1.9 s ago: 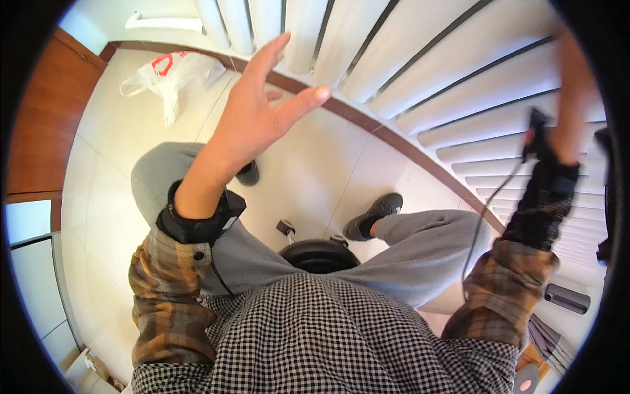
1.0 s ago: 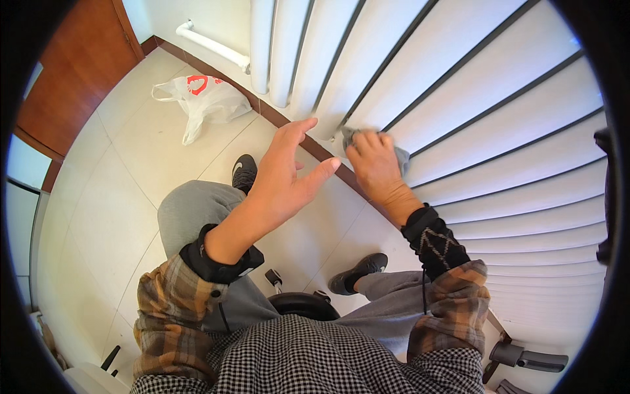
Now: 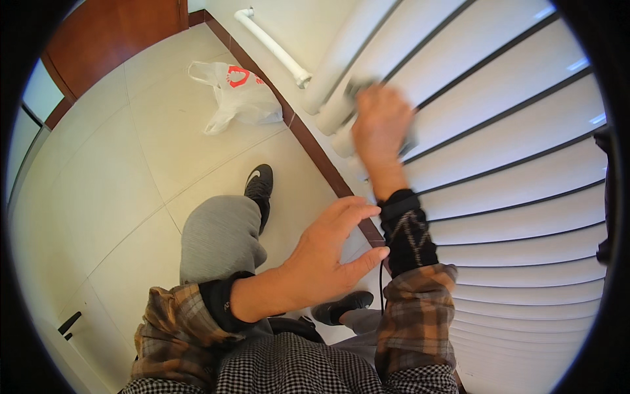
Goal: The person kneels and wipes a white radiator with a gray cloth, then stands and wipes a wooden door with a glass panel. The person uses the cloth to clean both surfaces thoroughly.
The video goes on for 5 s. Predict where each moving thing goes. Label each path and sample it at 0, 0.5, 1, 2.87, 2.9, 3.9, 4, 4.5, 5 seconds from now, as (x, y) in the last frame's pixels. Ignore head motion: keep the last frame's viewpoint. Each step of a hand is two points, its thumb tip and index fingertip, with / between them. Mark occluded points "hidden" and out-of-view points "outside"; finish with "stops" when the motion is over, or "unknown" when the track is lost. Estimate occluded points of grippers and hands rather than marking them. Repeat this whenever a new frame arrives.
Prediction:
gray cloth: (382, 110) (351, 93) (414, 197) (537, 309) (536, 309) hidden (576, 333) (521, 339) (540, 321)
left hand: (378, 254)/(378, 210) (358, 242)/(357, 204) (383, 236)/(381, 216) (382, 226)/(377, 220) (381, 226)/(376, 221) (376, 220)/(370, 214) (377, 222)/(371, 217) (398, 267)/(396, 255) (503, 326)/(523, 343)
right hand: (365, 110)/(363, 102) (325, 78)/(323, 72) (404, 216)/(402, 205) (530, 319)/(548, 308) (524, 320)/(541, 310) unknown

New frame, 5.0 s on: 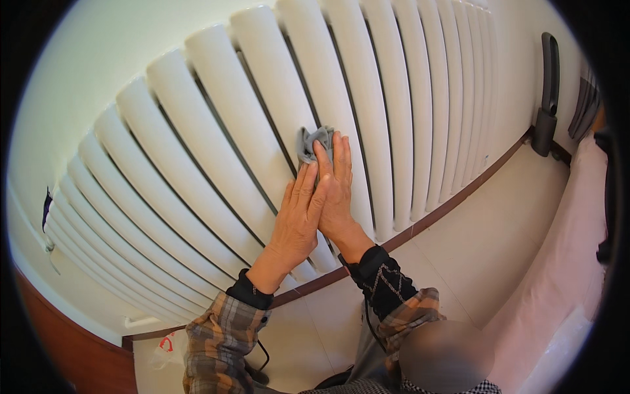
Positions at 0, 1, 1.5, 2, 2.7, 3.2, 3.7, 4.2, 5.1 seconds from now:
gray cloth: (315, 144) (318, 190) (275, 158) (215, 124) (252, 196) (174, 157) (201, 211) (214, 245) (162, 227)
left hand: (316, 211)/(331, 175) (330, 216)/(338, 201) (279, 191)/(287, 163) (234, 163)/(239, 124) (255, 214)/(263, 195) (189, 181)/(184, 158) (207, 230)/(210, 215) (226, 260)/(228, 242) (176, 241)/(164, 221)
right hand: (307, 177)/(318, 145) (348, 182)/(354, 163) (344, 185)/(352, 165) (331, 193)/(351, 165) (335, 191)/(352, 165) (337, 190)/(354, 164) stops

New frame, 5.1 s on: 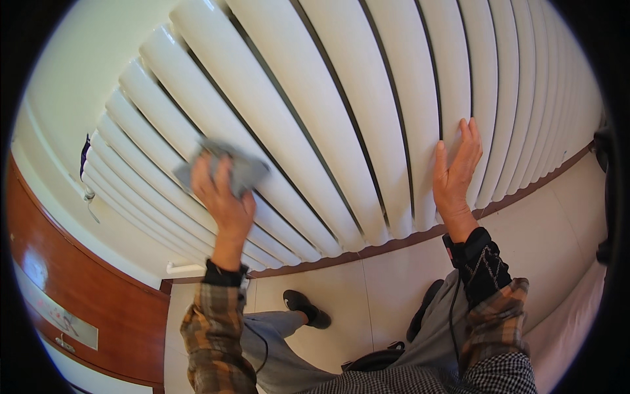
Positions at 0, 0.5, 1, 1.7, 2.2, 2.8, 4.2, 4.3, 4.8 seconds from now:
gray cloth: (224, 167) (257, 214) (257, 221) (292, 250) (315, 229) (324, 228) (374, 202) (371, 210) (438, 125)
left hand: (240, 184)/(229, 160) (270, 231)/(265, 207) (270, 230)/(255, 211) (304, 262)/(301, 241) (316, 250)/(324, 227) (325, 246)/(340, 226) (375, 224)/(374, 191) (379, 228)/(373, 196) (351, 205)/(330, 173)
right hand: (442, 143)/(463, 120) (443, 145)/(461, 121) (442, 145)/(460, 121) (443, 146)/(461, 120) (442, 146)/(461, 121) (441, 148)/(458, 123) (375, 232)/(371, 184) (372, 234)/(370, 188) (447, 147)/(444, 115)

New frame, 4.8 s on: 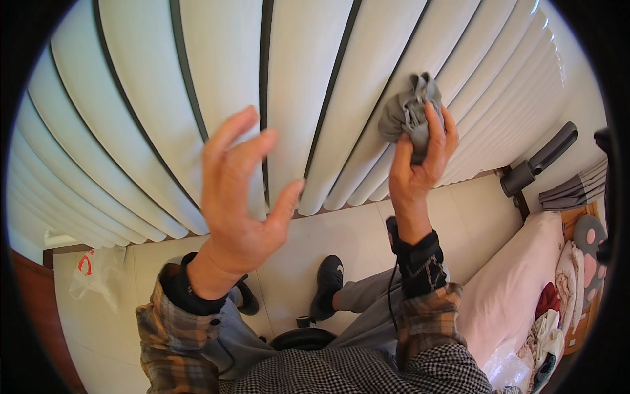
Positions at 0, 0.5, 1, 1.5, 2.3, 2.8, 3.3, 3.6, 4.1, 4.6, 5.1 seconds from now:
gray cloth: (411, 113) (356, 201) (331, 201) (309, 187) (255, 198) (221, 206) (215, 224) (184, 202) (192, 204) (268, 201) (449, 71)
left hand: (284, 183)/(277, 133) (226, 172)/(210, 141) (218, 172)/(209, 145) (205, 171)/(200, 151) (139, 168)/(138, 156) (146, 177)/(143, 169) (132, 185)/(130, 180) (123, 186)/(121, 181) (126, 186)/(124, 181) (147, 173)/(131, 158) (191, 171)/(157, 147)
right hand: (409, 139)/(426, 107) (357, 201)/(365, 189) (330, 209)/(332, 196) (318, 198)/(312, 186) (272, 212)/(257, 205) (239, 218)/(224, 212) (219, 230)/(209, 225) (191, 217)/(183, 209) (177, 223)/(168, 214) (300, 217)/(275, 203) (413, 74)/(448, 60)

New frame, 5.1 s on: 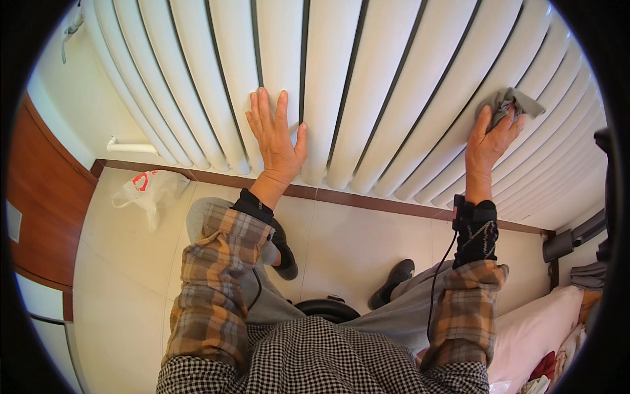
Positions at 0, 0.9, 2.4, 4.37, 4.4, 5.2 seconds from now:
gray cloth: (510, 106) (487, 180) (562, 159) (463, 218) (463, 218) (487, 184)
left hand: (299, 125)/(283, 94) (372, 239)/(373, 226) (350, 256)/(356, 242) (339, 254)/(350, 240) stops
right hand: (484, 102)/(511, 98) (466, 176)/(487, 171) (560, 149)/(566, 154) (471, 210)/(472, 211) (468, 211)/(467, 211) (473, 183)/(485, 185)

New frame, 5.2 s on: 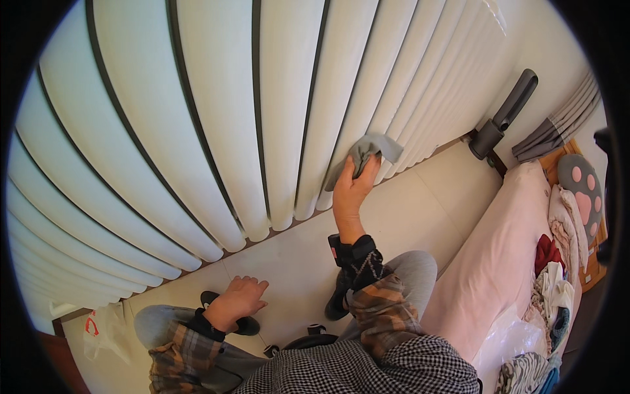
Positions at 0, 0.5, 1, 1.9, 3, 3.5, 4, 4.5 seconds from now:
gray cloth: (366, 155) (386, 117) (401, 86) outside (316, 142) (324, 206) (267, 235) (261, 240)
left hand: (264, 305)/(264, 287) (266, 304)/(266, 286) (271, 304)/(267, 289) (273, 300)/(269, 286) (271, 306)/(268, 291) (266, 307)/(264, 291) (260, 312)/(256, 299) (265, 324)/(261, 314)
right hand: (349, 163)/(365, 156) (368, 122)/(391, 110) (372, 95)/(395, 78) outside (284, 161)/(306, 134) (321, 201)/(334, 197) (267, 229)/(268, 223) (260, 235)/(256, 230)

